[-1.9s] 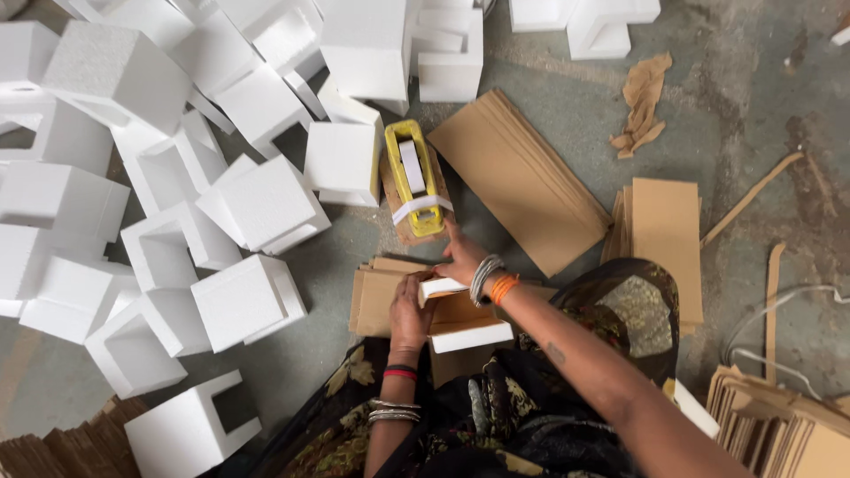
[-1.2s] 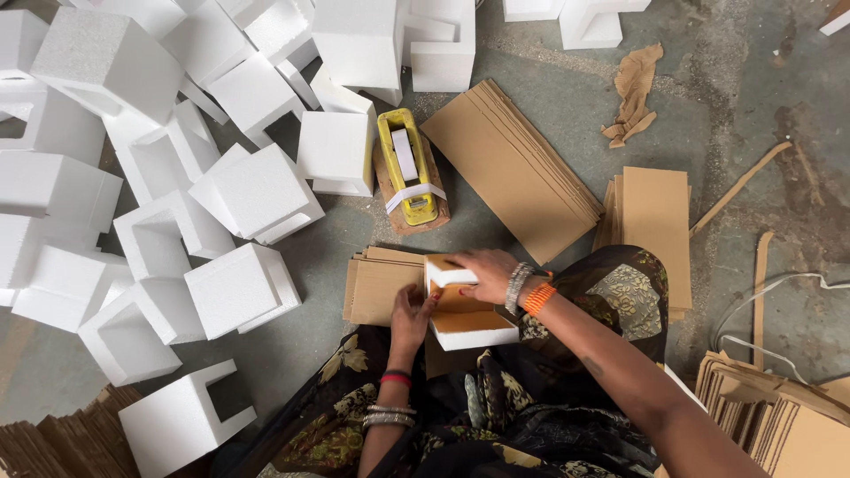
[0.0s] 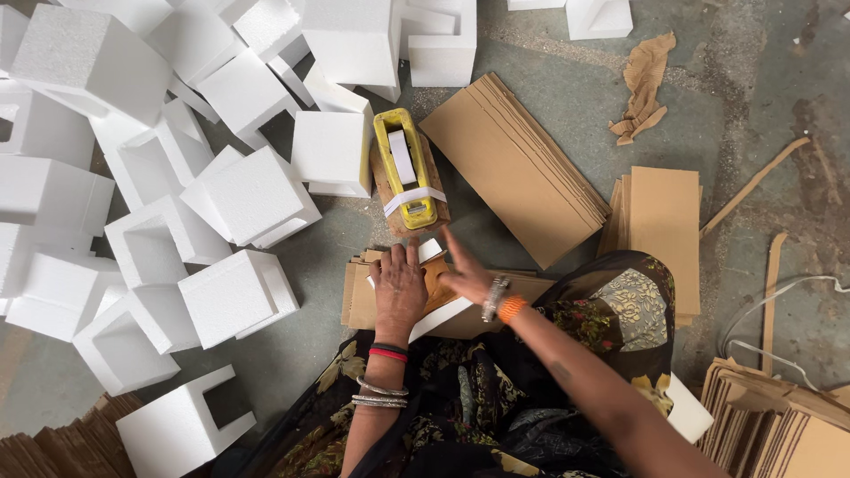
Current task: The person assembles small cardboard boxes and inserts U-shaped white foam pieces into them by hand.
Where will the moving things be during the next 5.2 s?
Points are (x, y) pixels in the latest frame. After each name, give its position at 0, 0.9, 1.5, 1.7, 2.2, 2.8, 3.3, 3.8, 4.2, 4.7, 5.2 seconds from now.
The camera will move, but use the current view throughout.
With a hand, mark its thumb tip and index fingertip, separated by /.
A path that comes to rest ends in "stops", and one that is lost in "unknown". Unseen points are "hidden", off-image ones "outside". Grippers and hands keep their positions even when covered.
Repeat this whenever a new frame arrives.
U-shaped white foam piece wrapped in brown cardboard: (425, 288) (419, 298) (424, 287) (426, 288) (428, 292) (432, 316) (445, 298) (445, 289) (447, 275) (447, 277) (451, 284)
left hand: (420, 271)/(411, 240) (417, 276)/(405, 255) (417, 265)/(406, 249) (417, 269)/(409, 250) (413, 273)/(410, 250) (421, 308)/(426, 281) (420, 284)/(418, 260) (420, 273)/(412, 252) (422, 268)/(420, 245) (429, 271)/(420, 245) (432, 273)/(420, 248)
right hand: (439, 283)/(445, 231) (420, 199)/(423, 199) (437, 271)/(435, 270) (433, 269)/(442, 264) (427, 236)/(427, 200) (435, 260)/(454, 222) (468, 273)/(460, 250) (414, 201)/(418, 204) (435, 283)/(435, 283) (432, 281)/(431, 279) (428, 242)/(436, 212)

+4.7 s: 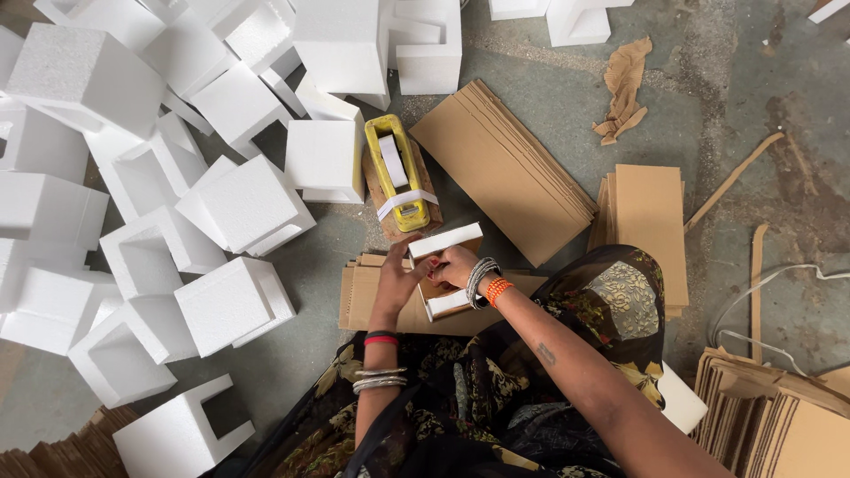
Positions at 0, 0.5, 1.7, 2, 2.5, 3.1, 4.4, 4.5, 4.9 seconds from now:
U-shaped white foam piece wrapped in brown cardboard: (445, 271) (450, 276) (467, 321) (432, 287) (430, 279) (436, 283) (449, 279) (451, 280) (455, 284)
left hand: (427, 264)/(419, 239) (430, 265)/(418, 241) (449, 308)/(428, 286) (414, 282)/(401, 259) (417, 270)/(406, 246) (411, 275)/(414, 249) (422, 276)/(398, 225) (421, 276)/(398, 225) (423, 279)/(406, 228)
right hand: (430, 276)/(429, 274) (426, 234)/(434, 205) (467, 303)/(458, 270) (480, 305)/(469, 264) (410, 201)/(415, 202) (431, 288)/(430, 277) (416, 223)/(426, 178) (415, 227)/(425, 181) (429, 238)/(432, 189)

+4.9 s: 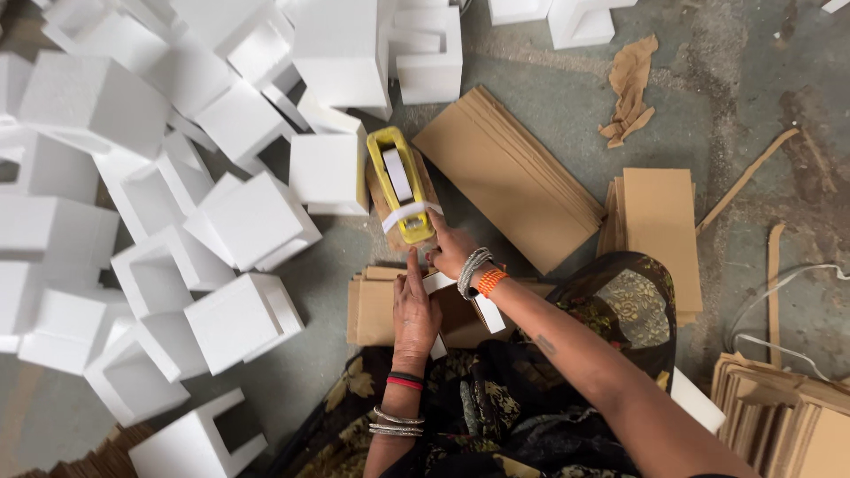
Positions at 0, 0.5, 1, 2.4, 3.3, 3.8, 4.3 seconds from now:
U-shaped white foam piece wrapped in brown cardboard: (458, 304) (460, 310) (452, 305) outside outside hidden hidden
U-shaped white foam piece: (341, 56) (341, 56) (341, 56) (341, 56) (341, 56) (398, 83) (460, 281)
left hand: (426, 298)/(406, 249) (433, 318)/(428, 278) (438, 333)/(444, 298) (399, 314)/(371, 261) (395, 322)/(342, 278) (398, 326)/(344, 284) (384, 306)/(349, 300)
right hand: (431, 255)/(432, 204) (440, 277)/(436, 223) (439, 263)/(441, 258) (631, 279)/(664, 250) (371, 65)/(407, 41) (416, 148)/(417, 124) (465, 320)/(468, 306)

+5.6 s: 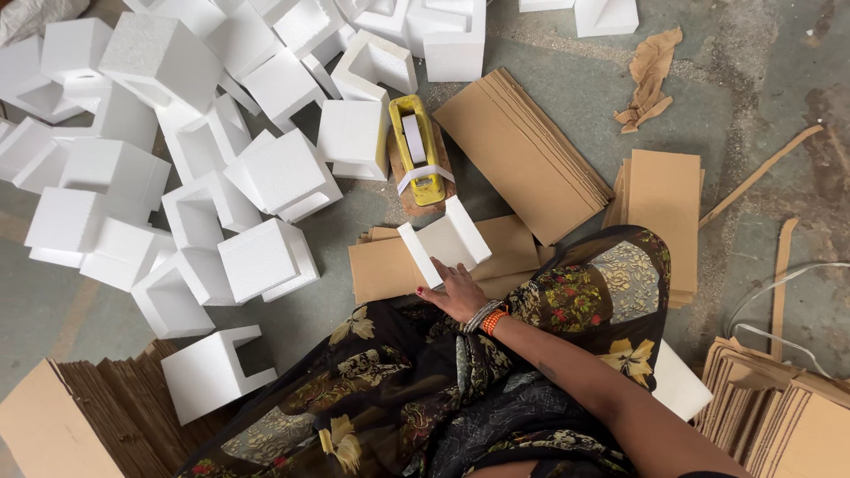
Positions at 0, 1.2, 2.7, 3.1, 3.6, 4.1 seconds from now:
long brown cardboard sheet: (445, 266) (442, 253) (463, 241) (449, 212) (447, 214) (425, 225)
left hand: (409, 411)/(406, 392) (370, 269)/(348, 264) (422, 257)/(386, 230) (432, 259)/(388, 232) (434, 265)/(374, 232) (430, 266)/(390, 232)
right hand: (418, 294)/(435, 258) (411, 287)/(433, 250) (445, 252)/(462, 219) (459, 265)/(477, 210) (463, 274)/(477, 223) (462, 276)/(476, 226)

